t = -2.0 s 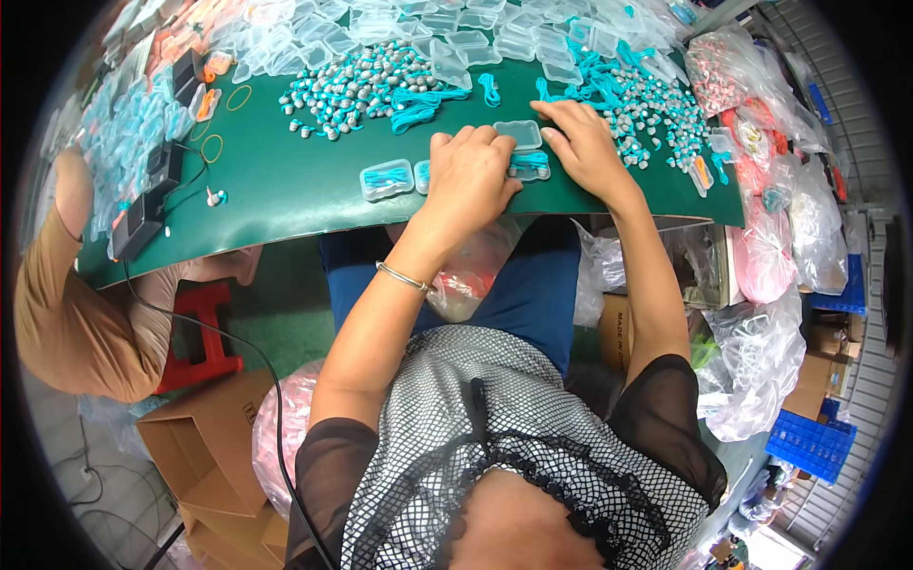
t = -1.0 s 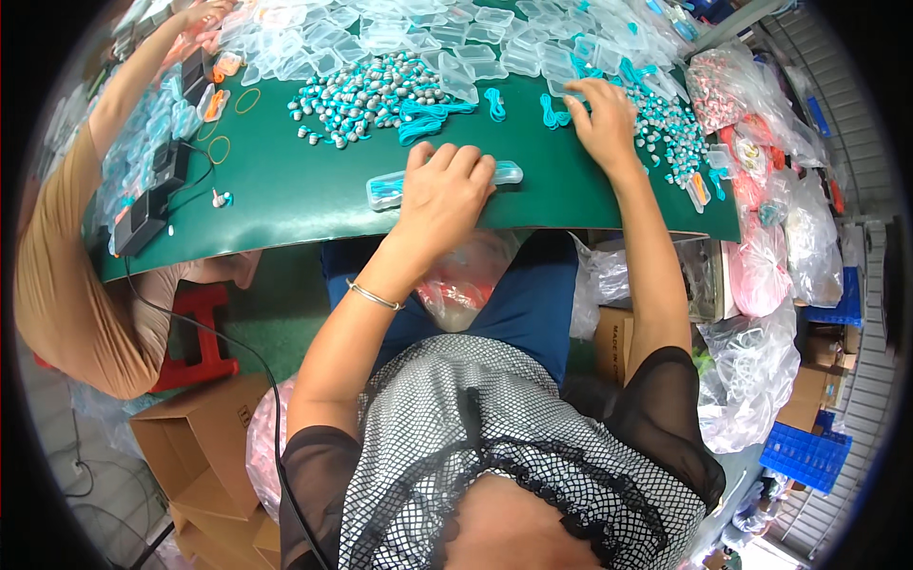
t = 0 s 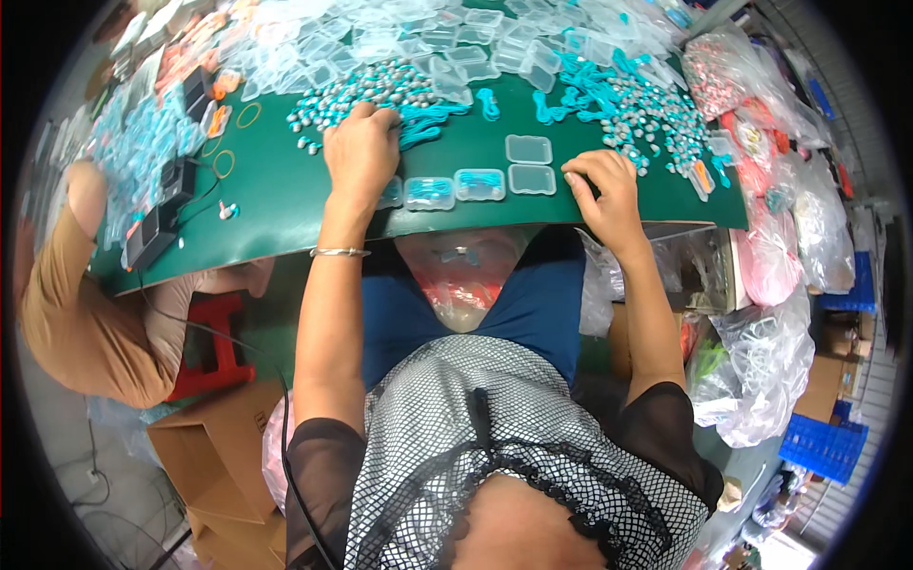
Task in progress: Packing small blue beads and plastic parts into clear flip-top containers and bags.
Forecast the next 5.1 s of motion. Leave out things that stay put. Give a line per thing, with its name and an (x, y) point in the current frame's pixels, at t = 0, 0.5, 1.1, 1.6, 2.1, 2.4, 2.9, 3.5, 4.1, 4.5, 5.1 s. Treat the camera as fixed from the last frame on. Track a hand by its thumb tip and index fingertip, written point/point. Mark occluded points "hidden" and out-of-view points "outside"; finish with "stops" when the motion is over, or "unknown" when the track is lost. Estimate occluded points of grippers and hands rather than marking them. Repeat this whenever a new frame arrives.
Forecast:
coiled blue cord: (542, 107) (542, 107) (542, 107) (544, 109) (543, 141) (528, 174) (536, 176) stops
left hand: (394, 129)/(394, 122) (390, 126)/(393, 117) (524, 178)/(523, 173) (519, 195)/(519, 163) (522, 200)/(519, 167) (522, 201)/(517, 165) (523, 200)/(518, 146) (520, 197)/(509, 167) (519, 196)/(526, 156) (521, 195)/(523, 159) (524, 195)/(524, 164)
right hand: (571, 176)/(572, 169) (609, 141)/(611, 135) (548, 179)/(548, 175) (558, 130)/(559, 125) (553, 151)/(555, 143) (548, 177)/(545, 165) (548, 155)/(546, 136) (563, 175)/(558, 163) (565, 182)/(561, 167) (556, 206)/(560, 182) (545, 222)/(556, 189)

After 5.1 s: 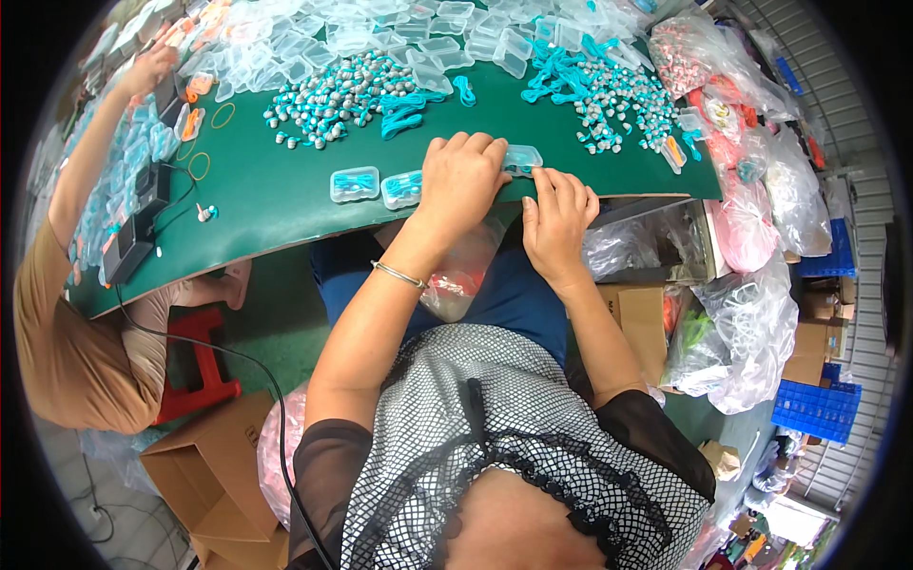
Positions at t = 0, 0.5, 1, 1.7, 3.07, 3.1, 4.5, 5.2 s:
clear flip-top case: (521, 160) (522, 162) (521, 158) (521, 153) (426, 161) stops
clear flip-top case: hidden hidden hidden hidden (474, 100) (474, 100) (474, 100) (517, 125)
coiled blue cord: (521, 161) (522, 162) (521, 158) (521, 153) (425, 161) stops
coiled blue cord: hidden hidden hidden hidden (477, 126) (479, 129) (517, 153) (517, 153)
left hand: (505, 177)/(504, 147) (504, 177)/(506, 149) (504, 175)/(504, 148) (504, 168)/(502, 149) (406, 137)/(404, 124) (405, 131)/(403, 118) (451, 105)/(455, 104) (507, 139)/(507, 132)
right hand: (527, 202)/(536, 169) (537, 204)/(544, 173) (530, 207)/(537, 171) (536, 171)/(542, 142) (501, 124)/(501, 116) (505, 128)/(505, 120) (581, 111)/(585, 105) (530, 143)/(528, 134)

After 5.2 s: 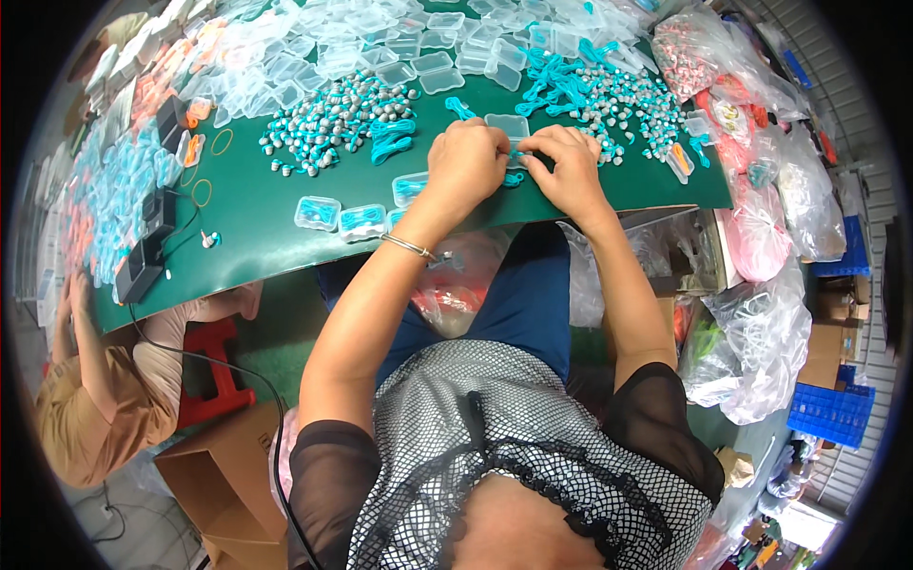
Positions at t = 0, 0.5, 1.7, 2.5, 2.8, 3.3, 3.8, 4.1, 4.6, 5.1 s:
clear flip-top case: (509, 142) (511, 141) (513, 165) (517, 171) (515, 168) (474, 160) (459, 174) stops
clear flip-top case: hidden hidden hidden hidden hidden hidden (511, 65) (510, 111) (514, 160) (514, 160)
coiled blue cord: (512, 178) (506, 179) (513, 168) (517, 174) (515, 168) (489, 170) (462, 173) (453, 175) stops
left hand: (502, 156)/(502, 149) (494, 158)/(499, 133) (497, 182)/(505, 131) (501, 184)/(507, 153) (502, 172)/(502, 160) (468, 173)/(463, 159) (466, 194)/(457, 170) (430, 140)/(429, 130) (396, 104)/(399, 103) (444, 111)/(443, 105)
right hand: (526, 158)/(523, 150) (508, 186)/(511, 174) (531, 152)/(530, 132) (544, 199)/(538, 171) (539, 181)/(545, 151) (486, 171)/(485, 152) (506, 85)/(510, 41) (519, 121)/(503, 90) (576, 157)/(557, 139) (580, 131)/(578, 128)

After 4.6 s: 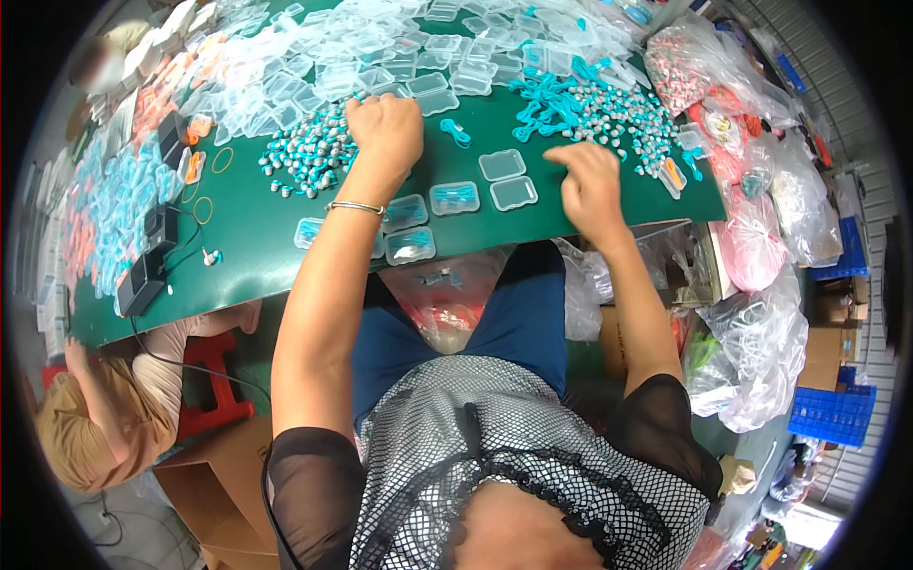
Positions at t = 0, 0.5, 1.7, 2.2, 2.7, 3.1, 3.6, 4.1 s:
clear flip-top case: (508, 180) (508, 180) (510, 179) (512, 180) (517, 194) (510, 184) (485, 196) (485, 196)
coiled blue cord: hidden hidden (510, 170) (515, 187) (517, 196) (502, 195) (485, 195) (485, 195)
left hand: (395, 124)/(397, 123) (441, 132)/(440, 126) (504, 210)/(497, 178) (505, 211)/(499, 182) (503, 200)/(507, 171) (496, 197)/(491, 183) (469, 202)/(465, 187) (397, 121)/(400, 118)
right hand: (570, 176)/(551, 158) (575, 149)/(573, 146) (525, 179)/(525, 165) (524, 168)/(517, 151) (532, 200)/(527, 176) (515, 198)/(508, 176) (474, 113)/(471, 107) (543, 185)/(542, 179)

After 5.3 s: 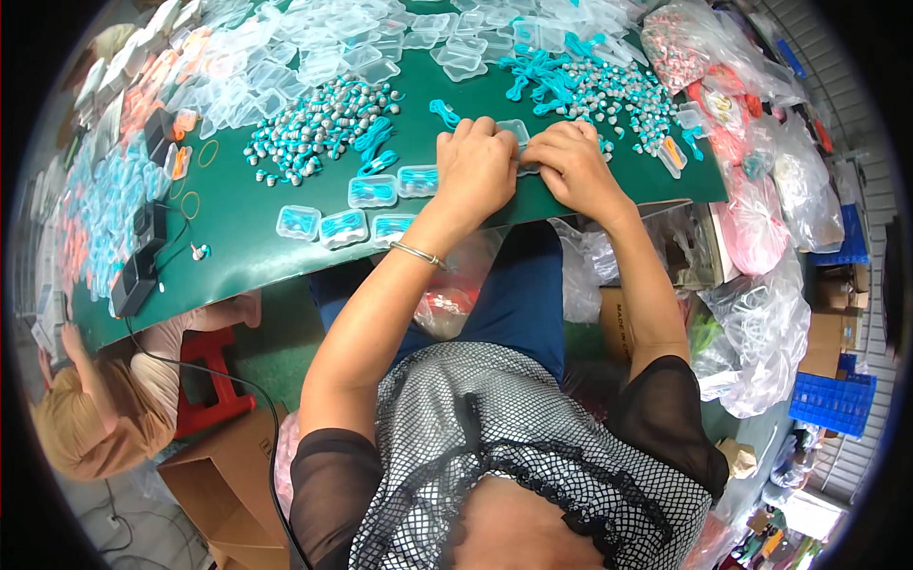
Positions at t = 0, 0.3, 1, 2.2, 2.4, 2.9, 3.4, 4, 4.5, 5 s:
clear flip-top case: (298, 222) (298, 222) (298, 222) (298, 222) (298, 222) (298, 222) hidden hidden (396, 314) hidden
clear flip-top case: (344, 228) (344, 228) (344, 228) (344, 228) (344, 228) (344, 228) (365, 221) (377, 215) (391, 262) hidden
clear flip-top case: (419, 181) (419, 181) (419, 181) (419, 181) (419, 181) (419, 181) (409, 182) (438, 164) (407, 236) hidden
clear flip-top case: hidden hidden hidden hidden hidden hidden hidden (470, 170) (450, 253) hidden
clear flip-top case: (515, 147) (516, 150) (514, 155) (520, 159) (524, 164) (515, 155) hidden hidden hidden hidden
coiled blue cord: (419, 181) (419, 181) (419, 181) (419, 181) (419, 181) (411, 183) (404, 185) (433, 166) (401, 238) hidden
coiled blue cord: hidden hidden hidden hidden hidden hidden hidden (470, 170) (450, 251) hidden
coiled blue cord: hidden hidden (508, 88) (521, 168) (525, 164) hidden hidden hidden hidden hidden
left hand: (509, 164)/(509, 153) (511, 180)/(501, 148) (509, 190)/(499, 160) (513, 182)/(499, 153) (513, 181)/(506, 156) (500, 186)/(493, 144) (379, 234)/(365, 190) (380, 242)/(361, 206) (394, 280)/(401, 253) (447, 255)/(455, 260)
right hand: (543, 161)/(532, 157) (539, 119)/(525, 107) (525, 105)/(518, 93) (530, 147)/(528, 128) (532, 180)/(528, 153) (516, 171)/(511, 149) (439, 190)/(424, 161) (462, 186)/(455, 158) (431, 265)/(427, 229) (448, 259)/(450, 251)

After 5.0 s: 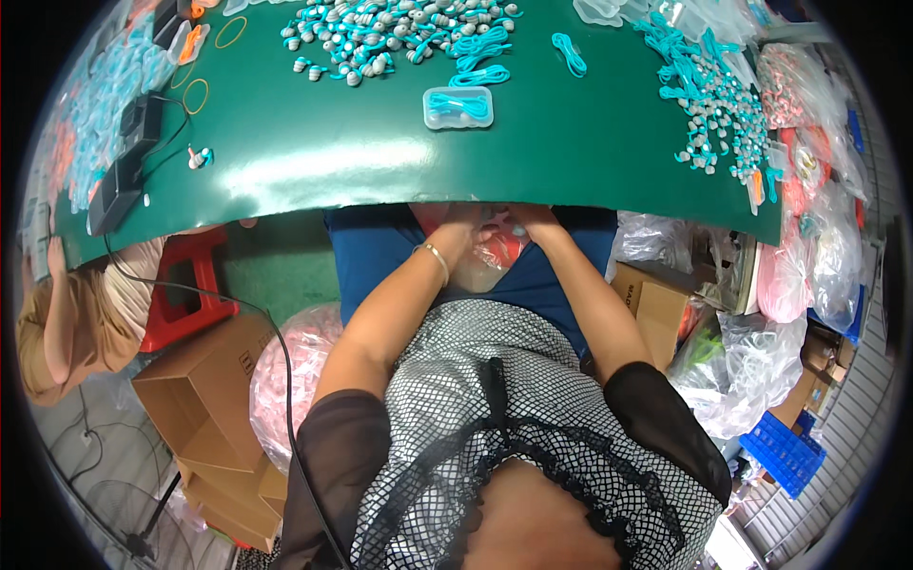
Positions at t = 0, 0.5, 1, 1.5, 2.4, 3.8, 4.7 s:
coiled blue cord: (479, 77) (479, 77) (479, 77) (479, 77) (482, 70) hidden (505, 98)
clear plastic bag with red print: (482, 245) (481, 278) (474, 251) (471, 239) (483, 237) stops
left hand: (491, 196)/(497, 203) (473, 200)/(474, 205) (462, 203)/(458, 201) (456, 253)/(446, 239) (468, 73)/(451, 60) (486, 78)/(483, 68) (497, 5)/(498, 5)
right hand: (491, 200)/(493, 192) (471, 202)/(474, 194) (486, 191)/(487, 179) (478, 253)/(485, 226) (612, 51)/(607, 23) (600, 136)/(604, 121) (625, 123)/(628, 115)

